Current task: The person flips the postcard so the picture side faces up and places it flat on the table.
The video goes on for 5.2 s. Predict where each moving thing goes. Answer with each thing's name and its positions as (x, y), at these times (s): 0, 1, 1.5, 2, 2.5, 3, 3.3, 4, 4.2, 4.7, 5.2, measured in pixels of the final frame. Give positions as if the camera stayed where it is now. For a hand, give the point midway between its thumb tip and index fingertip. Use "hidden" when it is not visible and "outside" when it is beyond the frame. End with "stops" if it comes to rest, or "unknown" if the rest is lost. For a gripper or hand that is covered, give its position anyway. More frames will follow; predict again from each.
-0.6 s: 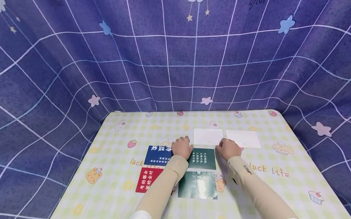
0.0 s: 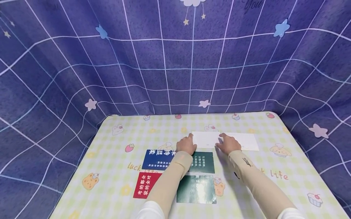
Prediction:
red postcard with white back: (207, 140) (206, 142) (207, 142) (207, 141) (206, 139) (207, 140) (207, 139) (206, 146) (205, 149) (204, 158) (205, 163)
left hand: (191, 139) (192, 139) (192, 140) (191, 138) (190, 142) (189, 142) (190, 142) (185, 148) (185, 151) (185, 160) (185, 166)
right hand: (214, 140) (214, 140) (215, 141) (215, 139) (214, 139) (216, 142) (217, 141) (217, 147) (217, 151) (217, 159) (217, 165)

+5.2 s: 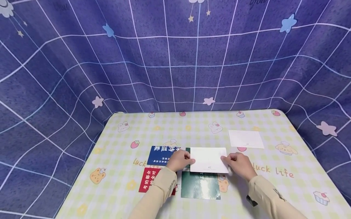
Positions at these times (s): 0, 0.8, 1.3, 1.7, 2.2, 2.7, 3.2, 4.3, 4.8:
red postcard with white back: (209, 160) (211, 155) (213, 161) (213, 162) (213, 161) (213, 161) (206, 155) (181, 140) (174, 135)
left hand: (189, 162) (190, 156) (191, 158) (190, 161) (194, 158) (193, 160) (186, 154) (164, 140) (158, 136)
right hand: (222, 161) (225, 159) (224, 158) (224, 158) (224, 158) (224, 159) (216, 152) (191, 139) (183, 134)

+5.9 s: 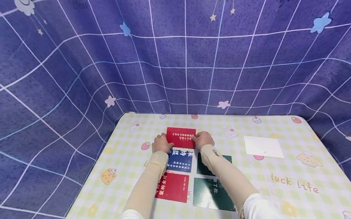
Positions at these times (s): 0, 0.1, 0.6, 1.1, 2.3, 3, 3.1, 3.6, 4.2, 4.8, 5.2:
left hand: (165, 140) (165, 140) (165, 143) (170, 138) (212, 137) (232, 145) (235, 146) (242, 152) (242, 154) (241, 148) (241, 146)
right hand: (189, 138) (190, 138) (191, 142) (196, 137) (232, 135) (258, 141) (262, 143) (273, 148) (274, 152) stops

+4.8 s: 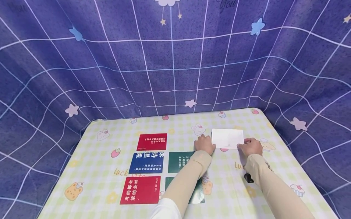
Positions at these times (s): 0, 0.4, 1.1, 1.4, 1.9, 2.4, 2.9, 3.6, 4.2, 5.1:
red postcard with white back: (228, 139) (227, 139) (225, 141) (221, 142) (212, 142) (205, 144) (198, 148) (191, 148) (192, 150) (191, 147)
left hand: (208, 143) (208, 141) (207, 144) (203, 144) (194, 146) (187, 149) (180, 152) (173, 151) (172, 149) (171, 146)
right hand: (238, 144) (237, 144) (236, 142) (232, 141) (222, 144) (217, 146) (212, 150) (209, 146) (202, 148) (201, 144)

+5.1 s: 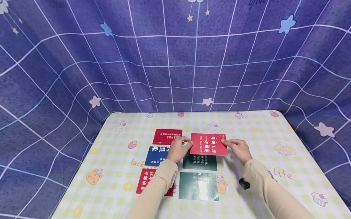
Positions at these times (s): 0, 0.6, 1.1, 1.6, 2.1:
red postcard with white back: (209, 144) (204, 136) (200, 136) stops
left hand: (188, 142) (186, 136) (183, 137) stops
right hand: (218, 143) (214, 135) (210, 136) (210, 136) (209, 140)

